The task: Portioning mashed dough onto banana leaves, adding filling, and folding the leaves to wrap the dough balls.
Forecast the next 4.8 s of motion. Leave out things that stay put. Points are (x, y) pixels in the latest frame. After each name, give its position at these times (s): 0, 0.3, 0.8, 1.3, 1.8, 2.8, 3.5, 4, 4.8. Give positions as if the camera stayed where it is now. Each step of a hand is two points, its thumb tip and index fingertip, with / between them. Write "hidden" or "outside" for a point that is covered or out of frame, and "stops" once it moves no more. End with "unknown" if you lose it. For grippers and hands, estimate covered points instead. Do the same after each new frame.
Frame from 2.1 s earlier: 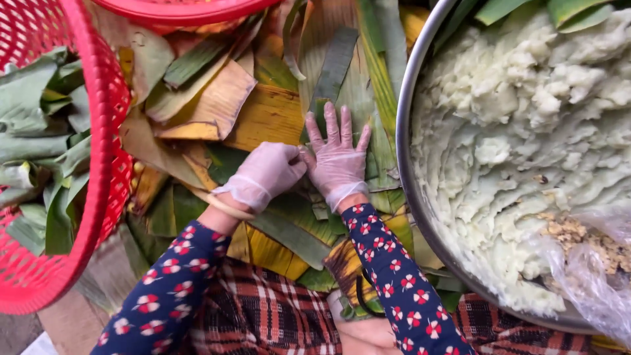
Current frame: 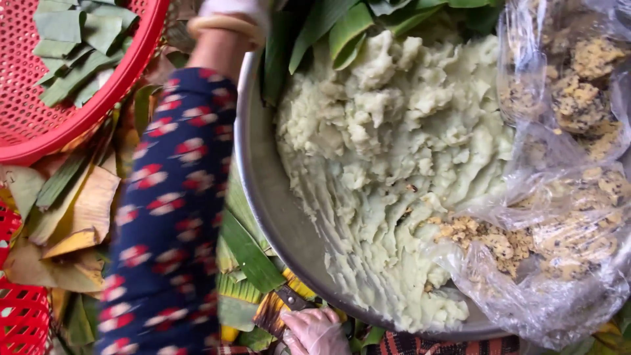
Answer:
black scissors: (299, 308) (306, 316) (314, 316) (309, 320) (314, 313) (319, 318) stops
square green banana leaf: hidden hidden (207, 273) (207, 273) (207, 273) (231, 223) (227, 211) (223, 233) (221, 218)
curled green banana leaf: hidden hidden (149, 192) (137, 152) (115, 176) (38, 259) stops
pale green banana leaf piece: hidden hidden (207, 205) (207, 205) (235, 179) hidden hidden hidden hidden
right hand: (292, 338)/(282, 313) (291, 334)/(284, 312) (296, 327)/(287, 310) (301, 326)/(292, 306) (297, 329)/(289, 312) (296, 330)/(288, 313) (309, 213)/(327, 208) (336, 277)/(340, 251) (339, 287)/(334, 260)

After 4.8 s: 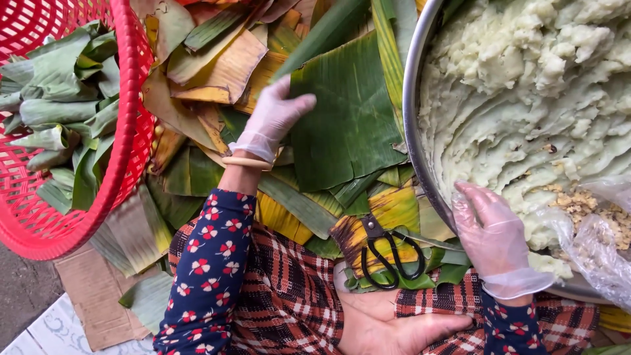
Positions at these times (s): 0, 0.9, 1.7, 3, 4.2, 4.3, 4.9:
square green banana leaf: (345, 116) (331, 112) (339, 100) (350, 123) stops
lump of pale dough: (463, 209) (456, 202) (456, 202) (343, 115) (341, 138) (343, 138) (349, 138)
left hand: (313, 102)/(314, 86) (278, 102)/(289, 63) (289, 109)/(289, 94) (333, 111)/(331, 106) (323, 141)/(325, 130) (325, 141)/(327, 130) (341, 128)/(346, 127)
right hand: (457, 208)/(455, 184) (456, 196)/(454, 190) (455, 193)/(450, 189) (347, 116)/(342, 98) (411, 169)/(409, 154) (454, 163)/(452, 153) (430, 196)/(422, 178)

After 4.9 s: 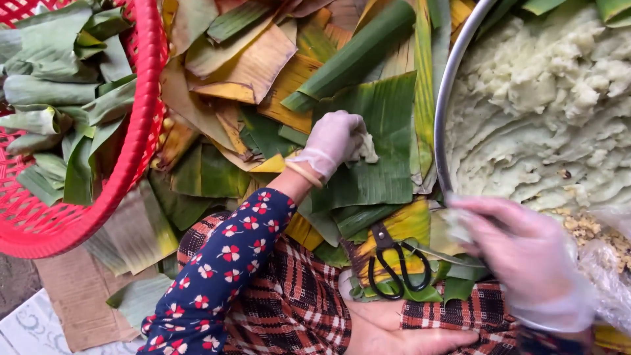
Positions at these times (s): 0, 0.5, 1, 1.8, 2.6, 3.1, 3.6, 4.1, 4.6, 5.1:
left hand: (357, 137)/(362, 136) (357, 148)/(355, 142) (362, 154)/(359, 148) (359, 155)/(357, 155) (344, 143)/(351, 142) (331, 139)/(338, 140) (358, 148)/(354, 139) (350, 165)/(349, 153) (362, 172)/(360, 143) (359, 163)/(355, 157)
right hand: (456, 220)/(447, 200) (374, 145)/(373, 137) (373, 158)/(371, 147) (382, 202)/(396, 160) outside (592, 247)/(591, 243) (558, 223)/(554, 201) (374, 170)/(374, 148) (378, 144)/(380, 141) (371, 162)/(367, 155)

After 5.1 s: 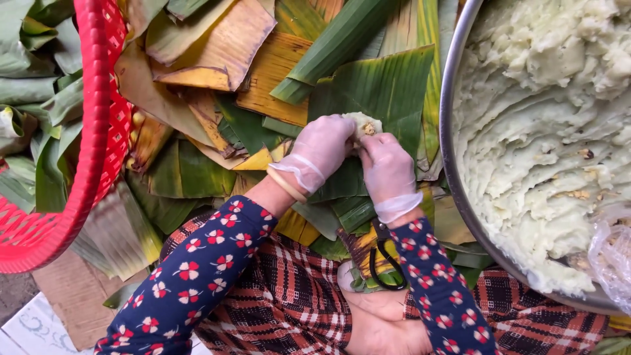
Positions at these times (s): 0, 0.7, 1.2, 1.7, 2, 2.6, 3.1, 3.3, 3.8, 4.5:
square green banana leaf: (375, 104) (375, 104) (375, 104) (375, 104) (361, 121) (363, 135) (357, 131) (353, 133) (360, 144) (351, 157)
lump of pale dough: (363, 128) (358, 133) (355, 137) (342, 147) (343, 146) stops
left hand: (352, 149)/(347, 143) (304, 92)/(298, 89) (324, 118)/(340, 89) (332, 131)/(329, 126) (303, 99)/(321, 76) (345, 140)/(353, 92) (302, 69)/(322, 55) (310, 80)/(325, 76) (316, 105)/(317, 99) (324, 112)/(322, 102)
right hand: (364, 149)/(359, 141) (301, 108)/(321, 59) (398, 118)/(393, 79) (350, 161)/(346, 122) (314, 151)/(319, 103) (377, 125)/(400, 93) (316, 105)/(341, 64) (315, 101)/(345, 60) (325, 114)/(347, 71) (375, 80)/(371, 79)

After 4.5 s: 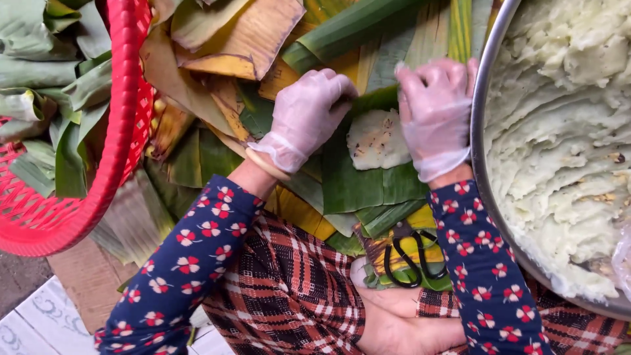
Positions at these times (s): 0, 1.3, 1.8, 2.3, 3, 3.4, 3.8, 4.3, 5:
square green banana leaf: (375, 153) (389, 158) (379, 158) (381, 155) (390, 153) (380, 143) (370, 140) stops
left hand: (349, 107)/(348, 97) (355, 158)/(364, 149) (330, 199)/(331, 202) (345, 198)/(348, 195) (344, 149)/(345, 141) (340, 146)/(341, 138) (338, 146)/(339, 140) (338, 141)/(337, 136) (319, 127)/(331, 99)
right hand: (402, 75)/(398, 74) (345, 115)/(352, 86) (364, 89)/(378, 50) (346, 91)/(369, 55) (387, 209)/(399, 167) (396, 153)/(405, 151) (380, 139)/(397, 135) (374, 137)/(384, 98) (366, 109)/(379, 69)

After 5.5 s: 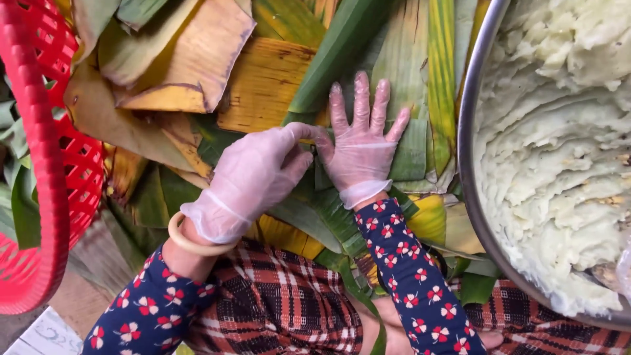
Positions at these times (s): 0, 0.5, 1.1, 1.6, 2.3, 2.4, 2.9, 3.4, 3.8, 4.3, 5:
square green banana leaf: (380, 150) (374, 163) (398, 258) (368, 297) (331, 141) outside hidden hidden hidden hidden hidden
curled green banana leaf: (340, 51) (340, 51) (340, 51) (340, 51) (340, 51) (340, 51) (355, 56) (349, 230) (344, 138) (345, 131) (353, 116)
left hand: (301, 156)/(321, 144) (348, 143)/(360, 128) (368, 282)/(375, 224) (364, 349)/(420, 254) (340, 188)/(354, 89) outside (268, 73)/(270, 58) (278, 257)/(300, 220) (312, 108)/(305, 100) (314, 100)/(306, 86) (287, 103)/(277, 67)
right hand: (310, 131)/(335, 85) (381, 212)/(397, 180) (463, 287)/(468, 209) (378, 278)/(410, 219) (463, 277)/(490, 219) (429, 274)/(442, 219) (397, 256)/(388, 226) (354, 233)/(362, 211) (402, 154)/(415, 138) (477, 185)/(483, 173) (516, 265)/(508, 253)

